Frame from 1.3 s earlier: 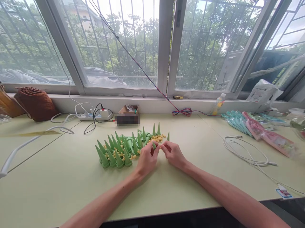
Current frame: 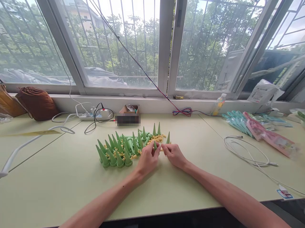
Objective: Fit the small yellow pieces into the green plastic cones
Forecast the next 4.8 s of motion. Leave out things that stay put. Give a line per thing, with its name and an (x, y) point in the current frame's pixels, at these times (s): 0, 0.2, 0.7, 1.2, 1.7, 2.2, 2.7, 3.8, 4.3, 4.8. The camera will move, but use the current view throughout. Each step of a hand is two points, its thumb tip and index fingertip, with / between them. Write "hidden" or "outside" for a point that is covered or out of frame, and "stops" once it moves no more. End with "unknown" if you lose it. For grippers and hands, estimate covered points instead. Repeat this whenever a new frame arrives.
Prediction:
right hand: (162, 144)/(167, 155) (161, 145)/(164, 152) (162, 144)/(166, 155) (161, 146)/(164, 153) (160, 148)/(161, 152) (160, 148)/(161, 150) (161, 146)/(165, 155) (161, 145)/(165, 152) (162, 146)/(167, 152) (162, 145)/(168, 154)

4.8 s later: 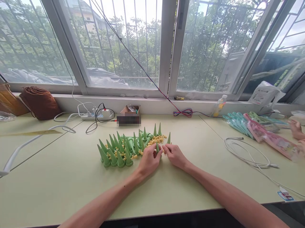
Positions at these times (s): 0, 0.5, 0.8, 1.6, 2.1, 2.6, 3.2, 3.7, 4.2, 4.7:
green plastic cone: (157, 148) (158, 149) (159, 149) (158, 151) (158, 151) (158, 152) (160, 149) (165, 153) (173, 145) (173, 146)
left hand: (162, 150)/(161, 153) (163, 152)/(162, 153) (162, 151)/(162, 153) (162, 151)/(162, 153) (162, 151)/(161, 154) (162, 151)/(162, 154) (164, 152)/(161, 153) (165, 156)/(164, 149) (164, 154)/(162, 149) (164, 154)/(163, 151)
right hand: (163, 146)/(168, 154) (163, 145)/(169, 154) (164, 144)/(169, 154) (164, 144)/(169, 152) (164, 145)/(169, 153) (164, 144)/(169, 153) (170, 139)/(174, 149) (163, 145)/(171, 152) (175, 137)/(179, 145) (173, 137)/(176, 144)

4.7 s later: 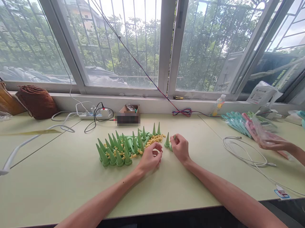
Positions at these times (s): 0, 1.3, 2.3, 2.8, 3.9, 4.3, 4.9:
left hand: (163, 153)/(162, 151) (154, 144)/(157, 144) (155, 145)/(158, 141) (157, 142)/(158, 138) (160, 144)/(161, 144) (158, 143)/(158, 148) (157, 142)/(157, 148)
right hand: (172, 137)/(175, 143) (164, 145)/(167, 151) (163, 146)/(166, 152) (161, 147)/(162, 153) (160, 149)/(156, 147) (161, 148)/(158, 150) (159, 153)/(154, 149)

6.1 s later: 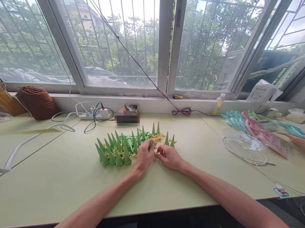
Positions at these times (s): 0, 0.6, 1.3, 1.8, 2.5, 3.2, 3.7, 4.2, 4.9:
small yellow piece: (156, 151) (156, 151) (157, 152) (156, 153) (157, 148) stops
right hand: (157, 155)/(159, 155) (159, 154)/(158, 153) (159, 155)/(159, 155) (159, 156)/(159, 156) (159, 150)/(159, 152) (160, 147)/(160, 149) stops

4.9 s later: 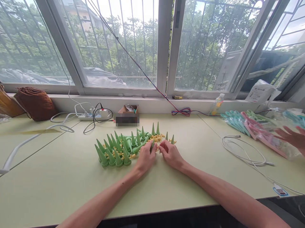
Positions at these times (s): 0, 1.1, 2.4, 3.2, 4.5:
small yellow piece: (158, 147) (158, 148) (159, 155) hidden hidden
right hand: (159, 146)/(160, 149) (160, 151)/(158, 150) (160, 146)/(159, 150) (159, 165)/(159, 167) (162, 144)/(161, 147)

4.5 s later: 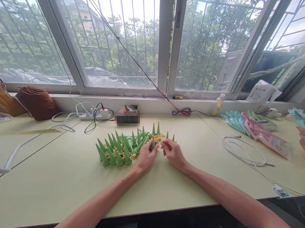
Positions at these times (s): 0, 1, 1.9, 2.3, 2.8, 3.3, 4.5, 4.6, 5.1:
green plastic cone: (153, 144) (155, 145) (155, 145) (158, 142) (161, 141) stops
left hand: (159, 144)/(159, 147) (148, 140)/(149, 132) (150, 138)/(151, 138) (152, 139)/(155, 139) (150, 139)/(154, 137) (151, 145)/(153, 139) (150, 150)/(155, 149) stops
right hand: (162, 144)/(161, 147) (160, 161)/(154, 161) (160, 158)/(153, 151) (161, 156)/(157, 151) (160, 161)/(150, 157) (161, 156)/(155, 148) (160, 156)/(153, 155) (160, 156)/(153, 156) (160, 156)/(154, 157)

